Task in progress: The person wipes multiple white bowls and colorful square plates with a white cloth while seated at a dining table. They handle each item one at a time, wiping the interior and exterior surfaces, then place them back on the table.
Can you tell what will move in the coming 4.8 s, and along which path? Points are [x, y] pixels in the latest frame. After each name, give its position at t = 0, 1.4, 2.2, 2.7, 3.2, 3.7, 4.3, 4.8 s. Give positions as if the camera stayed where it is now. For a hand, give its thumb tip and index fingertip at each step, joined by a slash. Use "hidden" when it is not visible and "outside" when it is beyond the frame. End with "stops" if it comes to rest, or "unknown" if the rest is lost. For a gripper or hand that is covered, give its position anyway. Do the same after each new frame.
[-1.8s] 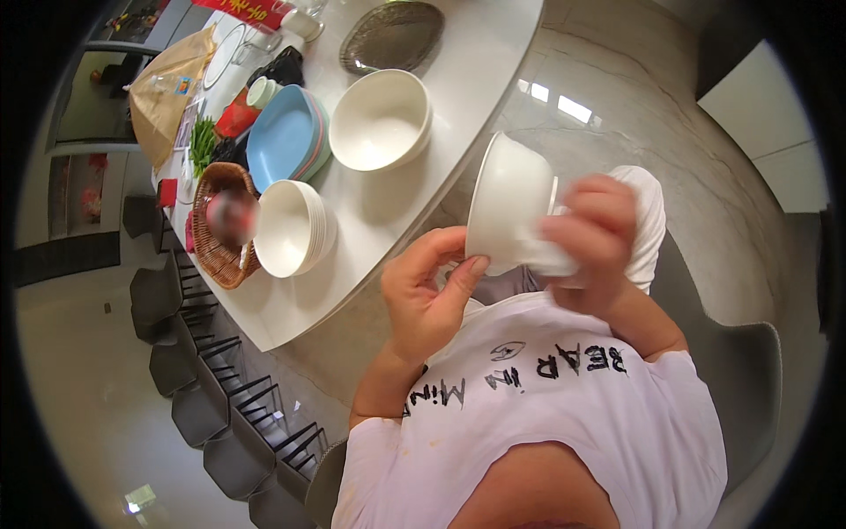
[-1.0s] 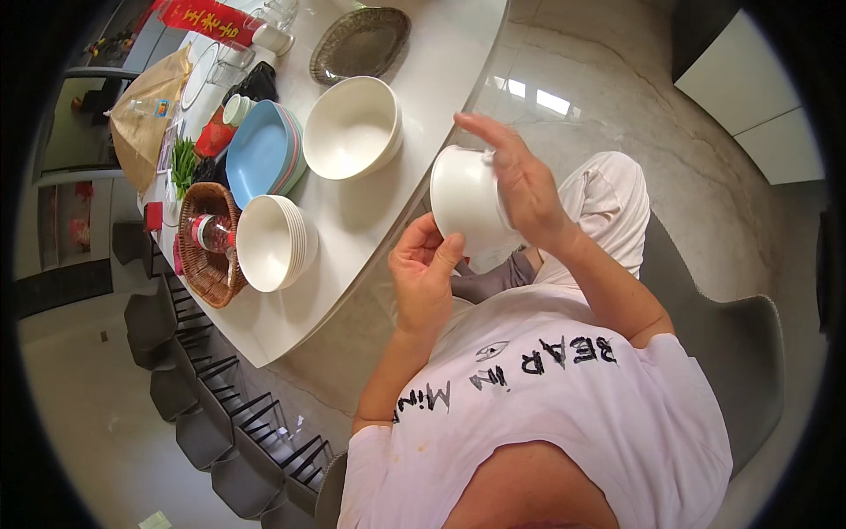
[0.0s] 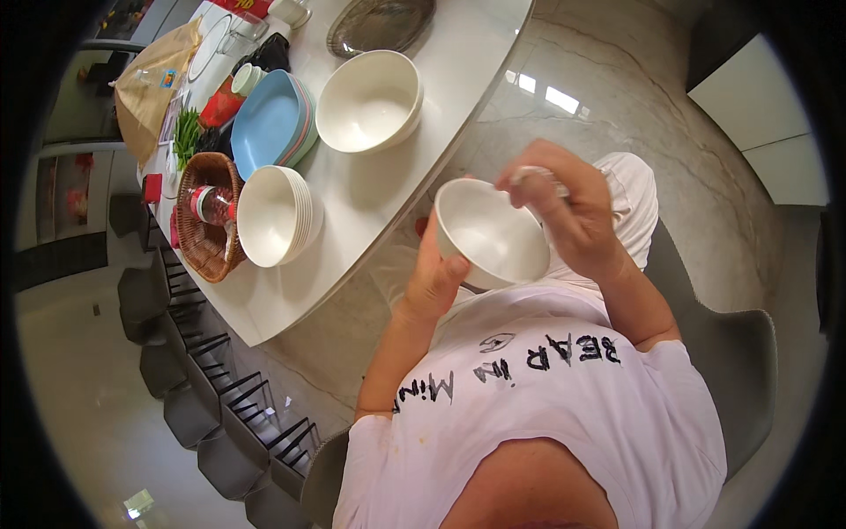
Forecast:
white cloth: [535, 179] [499, 179] [508, 163] [494, 110] [512, 152] [489, 166] [494, 175] [508, 152]
white bowl: [490, 234] [265, 213] [265, 213] [265, 213] [265, 213] [265, 213] hidden hidden
white bowl: [369, 101] [369, 101] [356, 87] [501, 192] [475, 183] [226, 213] [263, 214] [263, 214]
white bowl: hidden hidden [367, 107] [367, 107] [367, 107] [367, 107] [366, 103] [346, 95]
left hand: [466, 262]/[468, 182] [367, 208]/[337, 196] [347, 160]/[359, 132] [471, 250]/[475, 231] [468, 234]/[458, 207] [253, 264]/[241, 252] [384, 158]/[384, 138] [353, 166]/[350, 154]
right hand: [517, 182]/[496, 183] [507, 195]/[503, 176] [517, 190]/[517, 169] [521, 135]/[512, 115] [519, 172]/[525, 158] [506, 183]/[507, 176] [512, 193]/[511, 185] [526, 175]/[527, 164]

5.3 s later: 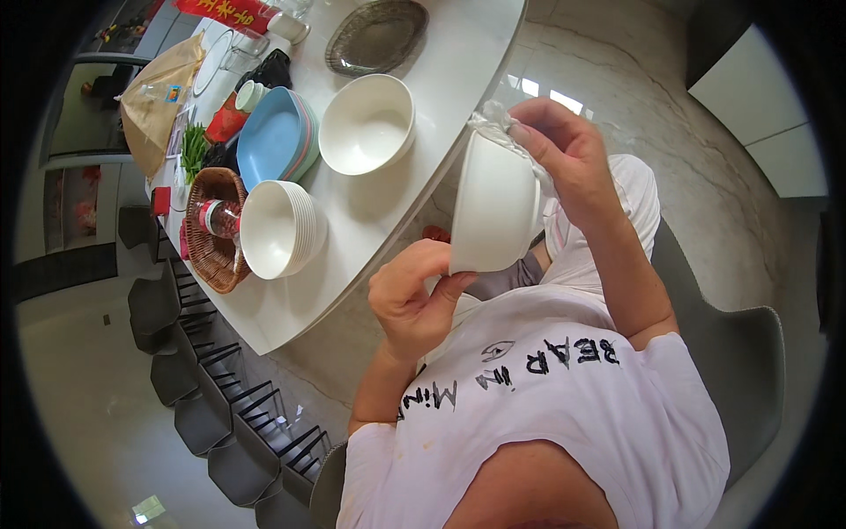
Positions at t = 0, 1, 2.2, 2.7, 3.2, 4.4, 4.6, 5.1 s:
white cloth: [500, 130] [502, 197] [498, 200] [447, 251] [509, 178] [504, 201] stops
white bowl: [496, 201] [224, 187] [267, 227] stops
white bowl: [366, 124] [366, 124] [343, 127] [474, 173] [433, 169] [353, 132] stops
left hand: [469, 268]/[459, 249] [267, 241]/[246, 243] [361, 172]/[367, 156] [449, 252]/[442, 236] [422, 235]/[402, 200] [362, 193]/[337, 170] [300, 235]/[277, 224] [287, 253]/[282, 240]
right hand: [514, 134]/[507, 124] [513, 205]/[517, 196] [507, 206]/[511, 197] [477, 240]/[472, 235] [503, 203]/[510, 188] [514, 208]/[515, 197] [513, 209]/[513, 200] [510, 212]/[510, 203]

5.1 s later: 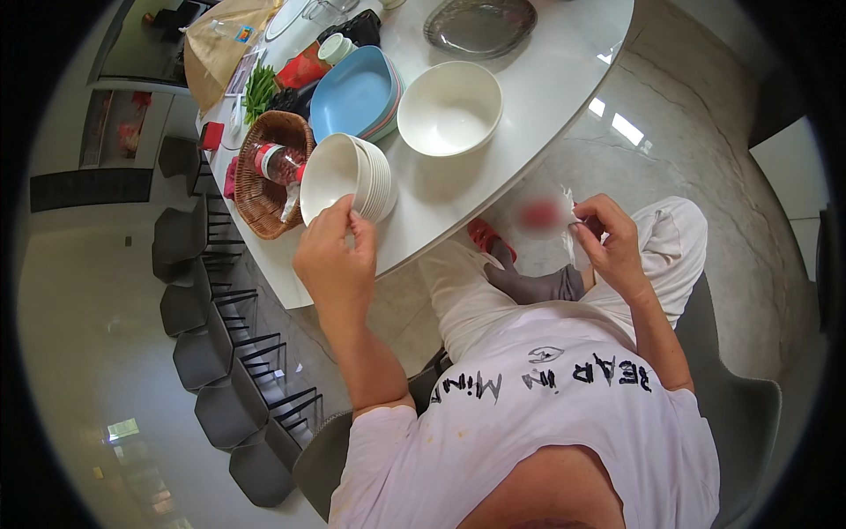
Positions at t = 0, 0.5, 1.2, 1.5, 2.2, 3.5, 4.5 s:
white cloth: [570, 214] [555, 293] [575, 196] [572, 254] [545, 251] [580, 207] [589, 199]
white bowl: hidden [347, 184] [347, 184] [347, 184] [347, 184] [338, 180] [375, 211]
white bowl: [334, 179] [553, 210] [527, 203] [533, 194] [565, 237] [447, 110] [447, 110]
left hand: [352, 212]/[349, 198] [519, 281]/[520, 265] [489, 249]/[491, 224] [516, 258]/[516, 246] [533, 303]/[548, 290] [364, 207]/[362, 201] [387, 285]/[367, 279]
right hand: [576, 226]/[579, 218] [545, 306]/[548, 308] [571, 219]/[583, 210] [576, 238]/[579, 222] [563, 287]/[557, 278] [597, 222]/[597, 210] [605, 236]/[607, 229]

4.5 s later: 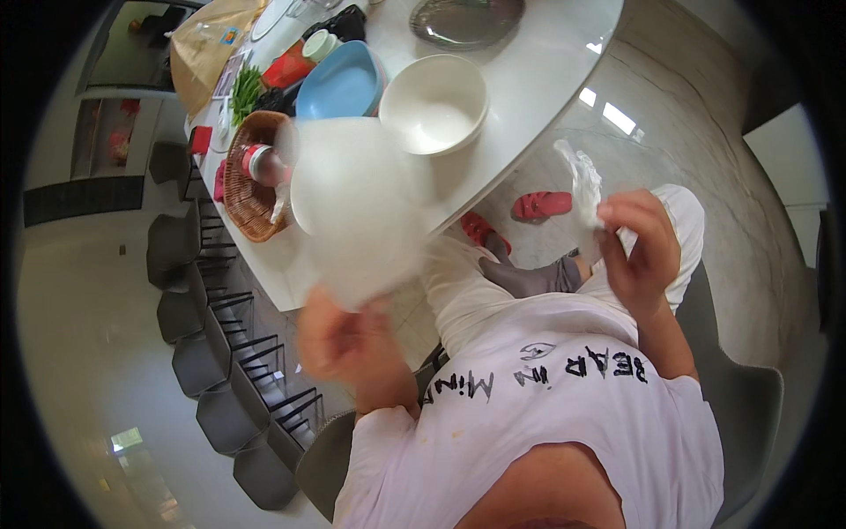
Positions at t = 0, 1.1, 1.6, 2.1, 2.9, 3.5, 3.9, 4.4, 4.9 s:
white cloth: [583, 188] [575, 182] [567, 226] [561, 226] [519, 252] [586, 231] [553, 177] [575, 247] [580, 210]
white bowl: [315, 192] [315, 192] [315, 192] [328, 178] [547, 221] [529, 208] [534, 211] [555, 200] [413, 123]
white bowl: [360, 209] [529, 203] [406, 80] [431, 102] stops
left hand: [377, 285]/[355, 280] [496, 242]/[489, 210] [424, 153]/[421, 145] [353, 210]/[345, 206] [495, 241]/[500, 236] [477, 203]/[502, 187] [507, 220]/[518, 212] [509, 219]/[521, 195] [430, 202]/[400, 189]
right hand: [601, 225]/[603, 218] [579, 192]/[589, 181] [571, 234]/[574, 225] [566, 238]/[569, 229] [542, 273]/[546, 265] [576, 247]/[578, 241] [562, 181]/[564, 164] [572, 258]/[576, 250] [586, 220]/[588, 215]

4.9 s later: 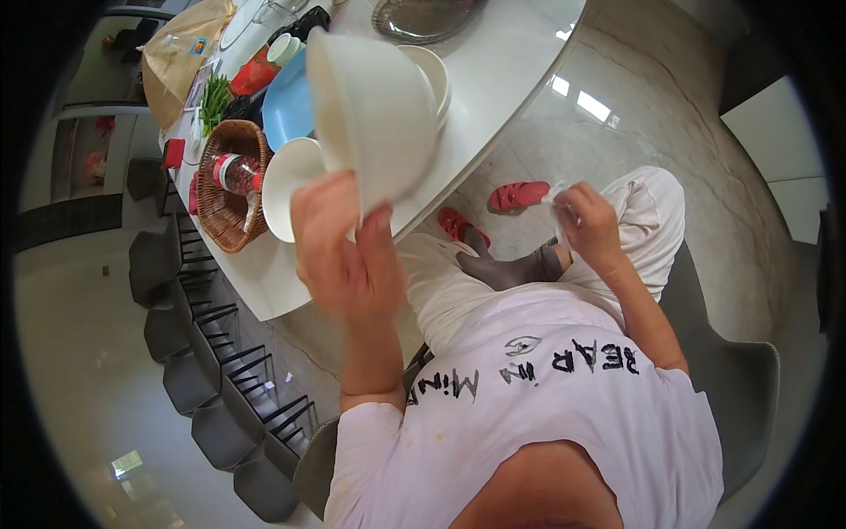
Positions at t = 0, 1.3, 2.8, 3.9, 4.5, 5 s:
white cloth: [555, 198] [540, 223] [537, 220] [541, 197] [534, 201] [515, 177]
white bowl: [373, 122] [391, 94] [391, 94] hidden hidden hidden
white bowl: [291, 185] [292, 187] [520, 163] [388, 95] stops
white bowl: hidden hidden [302, 186] [302, 186] [260, 228] [497, 226]
left hand: [393, 202]/[361, 191] [290, 212]/[293, 211] [487, 214]/[493, 199] [338, 204]/[311, 194] [229, 299]/[239, 280] [441, 201]/[462, 209]
right hand: [561, 208]/[563, 203] [545, 222]/[546, 215] [535, 214]/[551, 199] [545, 200]/[551, 195] [544, 203]/[549, 197] [521, 187]/[528, 169]

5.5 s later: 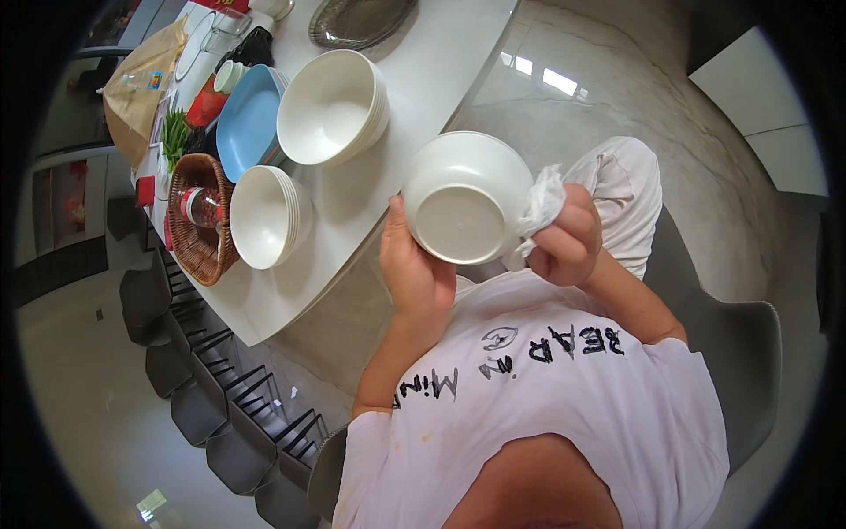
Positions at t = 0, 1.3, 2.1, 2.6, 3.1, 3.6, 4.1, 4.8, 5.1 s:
white cloth: [541, 206] [517, 172] [491, 235] [487, 235] [496, 221] [514, 192] [462, 195] [487, 246] [491, 246]
white bowl: [467, 197] [498, 213] [328, 104] [328, 104] [328, 104] [328, 104] [328, 104] hidden hidden
white bowl: [263, 217] [263, 217] [263, 217] [252, 213] [399, 254] [459, 209] [476, 206] [315, 103] [326, 106]
left hand: [390, 199]/[422, 179] [452, 221]/[469, 219] [291, 226]/[271, 220] [283, 228]/[282, 230] [339, 288]/[366, 280] [391, 203]/[426, 180] [433, 214]/[461, 188] [335, 139]/[305, 126] [292, 222]/[271, 217]
right hand: [521, 230]/[529, 227] [506, 157]/[508, 153] [482, 225]/[486, 222] [479, 227]/[481, 222] [498, 231]/[501, 218] [507, 182]/[508, 169] [481, 198]/[478, 183] [489, 237]/[488, 230] [489, 237]/[488, 230]

